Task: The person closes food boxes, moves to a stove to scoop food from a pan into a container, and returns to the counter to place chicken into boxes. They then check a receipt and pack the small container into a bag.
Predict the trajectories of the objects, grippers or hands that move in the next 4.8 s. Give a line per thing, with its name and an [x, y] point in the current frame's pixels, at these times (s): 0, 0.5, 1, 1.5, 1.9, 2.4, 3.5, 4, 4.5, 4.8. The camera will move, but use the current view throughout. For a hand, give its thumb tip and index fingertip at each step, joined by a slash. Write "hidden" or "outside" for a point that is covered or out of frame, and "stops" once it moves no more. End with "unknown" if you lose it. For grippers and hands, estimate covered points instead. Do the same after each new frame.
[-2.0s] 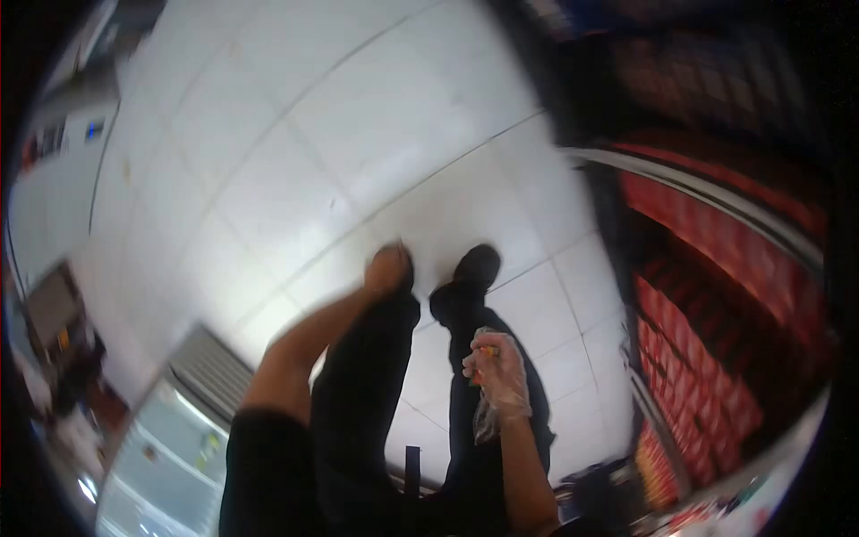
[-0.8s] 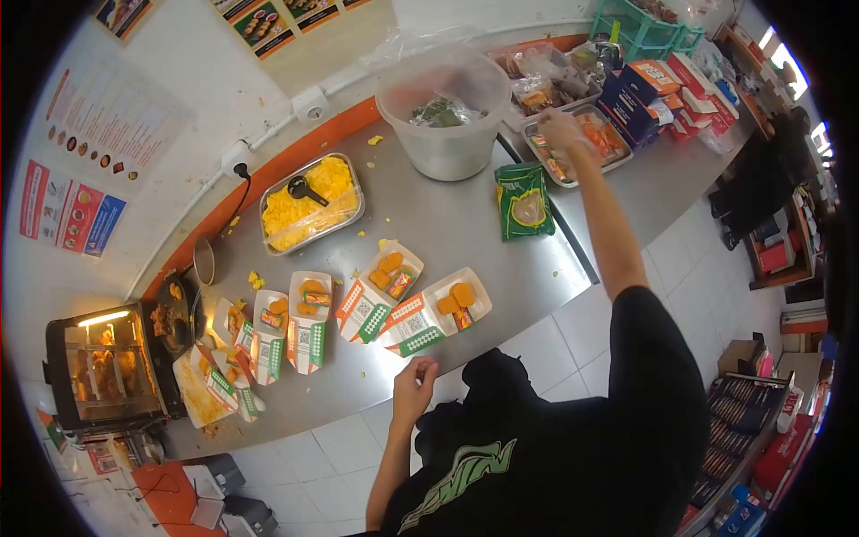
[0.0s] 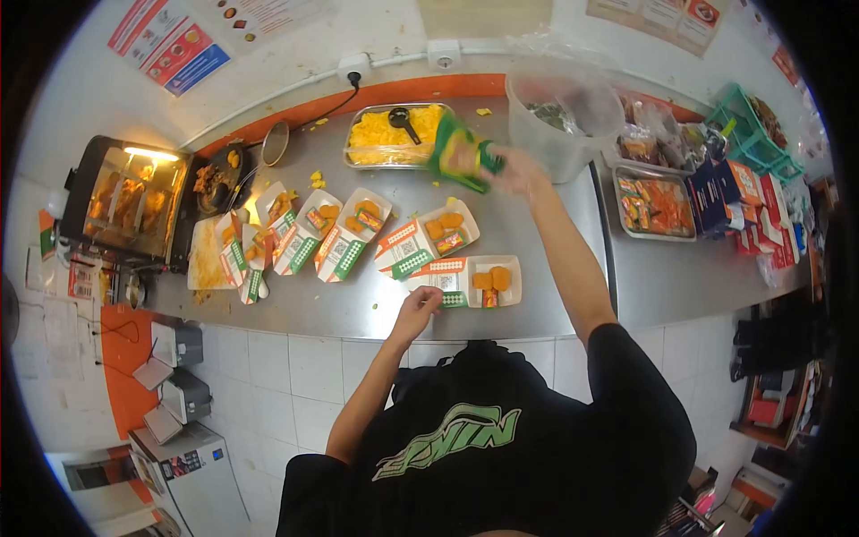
white paper food box: [476, 282] [473, 281] [517, 301] [515, 291] [510, 291] [511, 298] [504, 309] stops
green pouch: [463, 156] [484, 113] stops
clear plastic glove: [518, 172] [511, 303] [553, 349] [555, 305] [552, 298] [547, 289] [545, 307] stops
left hand: [439, 296]/[441, 295] [435, 292]/[422, 291] [491, 348]/[497, 328] [513, 265]/[504, 275] [502, 259]/[494, 271] [502, 266]/[498, 275] [515, 278]/[512, 290] [503, 275]/[502, 284] stops
right hand: [493, 139]/[487, 143] [487, 295]/[488, 272] [521, 349]/[520, 339] [528, 281]/[533, 282] [519, 284]/[522, 277] [524, 277]/[525, 271] [512, 305]/[526, 277] [510, 305]/[521, 286] stops

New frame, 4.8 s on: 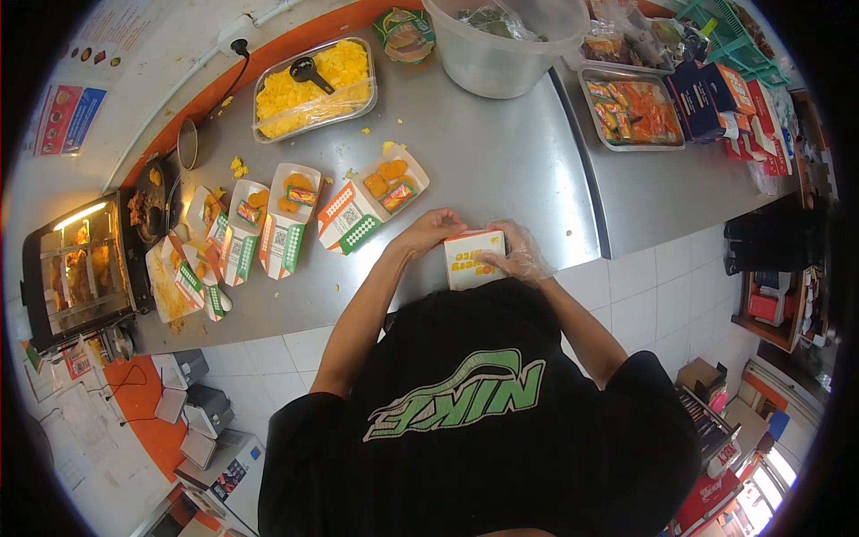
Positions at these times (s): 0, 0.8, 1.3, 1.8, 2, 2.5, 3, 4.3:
white paper food box: [475, 259] [513, 217] [533, 200] stops
white paper food box: [376, 197] [376, 197] [376, 197] [376, 197] [379, 200] [377, 237] [379, 256] [521, 184]
clear plastic glove: [519, 254] [548, 223] [449, 255] [436, 140] [411, 155] stops
left hand: [467, 228]/[463, 227] [490, 199]/[489, 187] [365, 244]/[365, 236] [356, 138]/[344, 123] [341, 212]/[330, 184] [322, 279]/[332, 258] [351, 261]/[344, 259] [275, 262]/[260, 260]
right hand: [482, 258]/[490, 229] [515, 217]/[524, 193] [395, 268]/[390, 243] [389, 237]/[374, 213] [368, 275]/[343, 258] [369, 287]/[358, 280] [381, 263]/[391, 249] [505, 224]/[528, 157]

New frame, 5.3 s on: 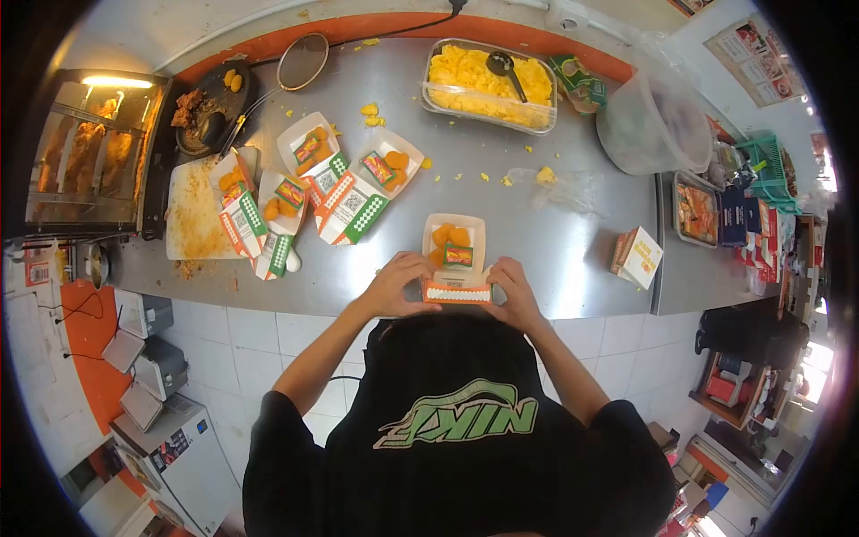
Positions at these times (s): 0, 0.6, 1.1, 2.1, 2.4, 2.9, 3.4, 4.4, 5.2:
white paper food box: [455, 258] [454, 255] [548, 249] [653, 259] stops
white paper food box: [369, 185] [369, 185] [369, 185] [432, 252] [437, 237] [441, 247] [473, 268] [599, 254] [599, 254]
white paper food box: [314, 153] [314, 153] [314, 153] [314, 153] [314, 153] [314, 153] [314, 153] [340, 172] [437, 219]
left hand: [435, 304]/[427, 280] [447, 232]/[438, 235] [401, 223]/[381, 219] [429, 328]/[426, 296] [420, 247]/[403, 244] [435, 222]/[418, 218] [481, 239]/[468, 242] [351, 216]/[336, 210] [424, 211]/[408, 208]
right hand: [481, 296]/[486, 279] [469, 251]/[471, 227] [549, 282]/[561, 226] [455, 305]/[450, 293] [452, 262]/[466, 248] [455, 241]/[457, 227] [498, 265]/[489, 239] [474, 254]/[473, 217] [446, 238]/[457, 229]

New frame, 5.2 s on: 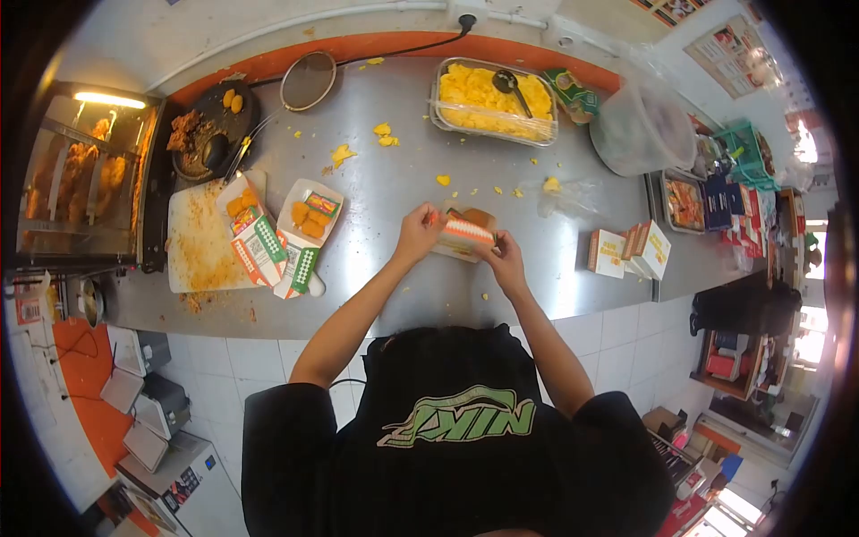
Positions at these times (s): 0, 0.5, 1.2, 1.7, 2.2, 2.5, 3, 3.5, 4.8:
white paper food box: [466, 234] [459, 262] [586, 249] [620, 253] [612, 252] stops
white paper food box: [306, 231] [306, 231] [306, 231] [306, 231] [301, 227] [303, 228] [394, 225] [419, 242] [511, 265]
left hand: [453, 226]/[435, 225] [459, 237]/[448, 236] [499, 249]/[490, 244] [287, 243]/[267, 242] [266, 265]/[257, 253] [274, 265]/[264, 251] [360, 252]/[365, 229] [410, 270]/[393, 259] [496, 236]/[489, 242]
right hand: [475, 251]/[484, 242] [480, 255]/[478, 241] [599, 278]/[607, 225] [572, 268]/[588, 222] [314, 290]/[288, 283] [345, 272]/[322, 269] [402, 283]/[381, 274] [446, 280]/[458, 261] [530, 297]/[529, 245]

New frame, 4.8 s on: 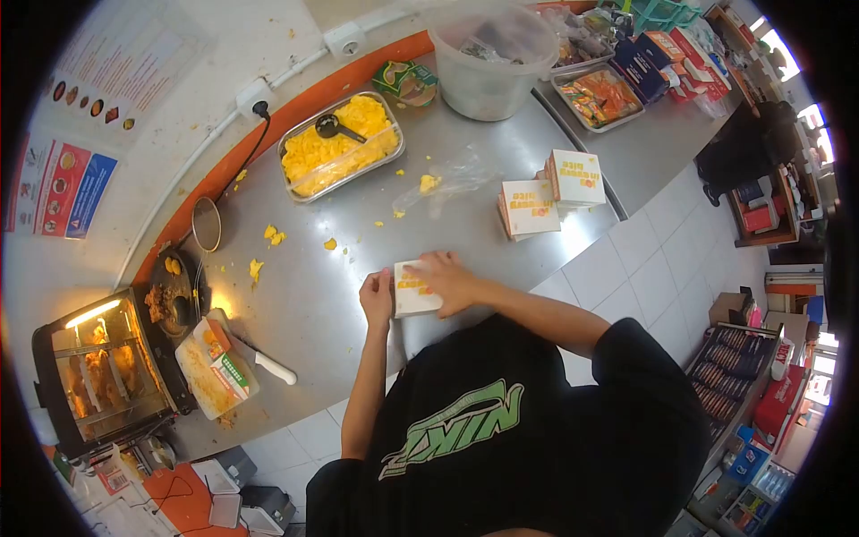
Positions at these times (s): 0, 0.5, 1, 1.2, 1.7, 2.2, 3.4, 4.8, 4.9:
white paper food box: [417, 287] [526, 206] stops
white paper food box: [223, 357] [223, 357] [224, 353] [241, 343] [337, 326] [353, 300] [363, 318] [592, 170] [587, 170]
left hand: [386, 271]/[388, 277] [257, 341]/[243, 347] [225, 364]/[208, 369] [235, 356]/[225, 353] [323, 351]/[317, 339] [340, 308]/[327, 307] [344, 309]/[340, 304] [492, 206]/[486, 203] [496, 197]/[494, 201]
right hand: [444, 310]/[411, 266] [532, 239]/[512, 182] [335, 357]/[310, 331] [329, 364]/[305, 341] [368, 354]/[350, 356] [366, 308]/[373, 290] [373, 324]/[370, 296] [612, 209]/[604, 145] [613, 208]/[607, 143]

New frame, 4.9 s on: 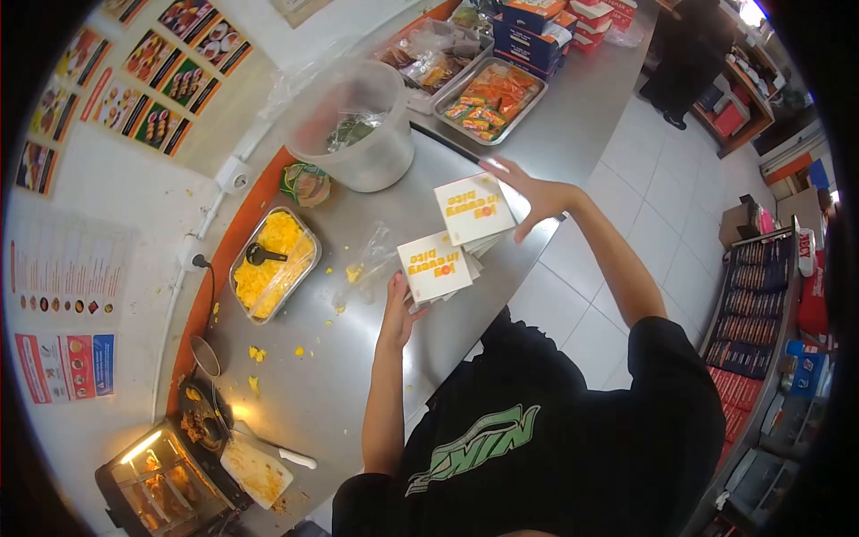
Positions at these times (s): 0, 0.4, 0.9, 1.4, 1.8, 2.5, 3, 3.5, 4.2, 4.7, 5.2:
white paper food box: hidden [509, 226] [582, 168] [609, 94] [599, 55] hidden hidden hidden hidden hidden hidden
white paper food box: [434, 266] [435, 263] [501, 178] [570, 99] [569, 68] [601, 32] hidden hidden hidden hidden hidden
white paper food box: [474, 209] [467, 227] [543, 174] [586, 92] [580, 58] [566, 59] [566, 59] [566, 59] hidden hidden hidden
clear plastic glove: [369, 264] [369, 264] [369, 264] [369, 264] [369, 264] [369, 264] [369, 264] [369, 264] outside outside outside
left hand: [396, 277]/[407, 272] [420, 257]/[437, 257] [491, 178]/[495, 184] [563, 95]/[562, 109] [568, 65]/[563, 79] [597, 84]/[584, 94] [702, 186]/[675, 194] [621, 379]/[612, 385] outside outside outside
right hand: [518, 235]/[487, 167] [501, 201]/[488, 194] [580, 153]/[564, 150] [602, 77]/[587, 83] [587, 41]/[576, 54] [628, 44]/[615, 30] [664, 205]/[641, 219] [483, 256]/[483, 262] outside outside outside

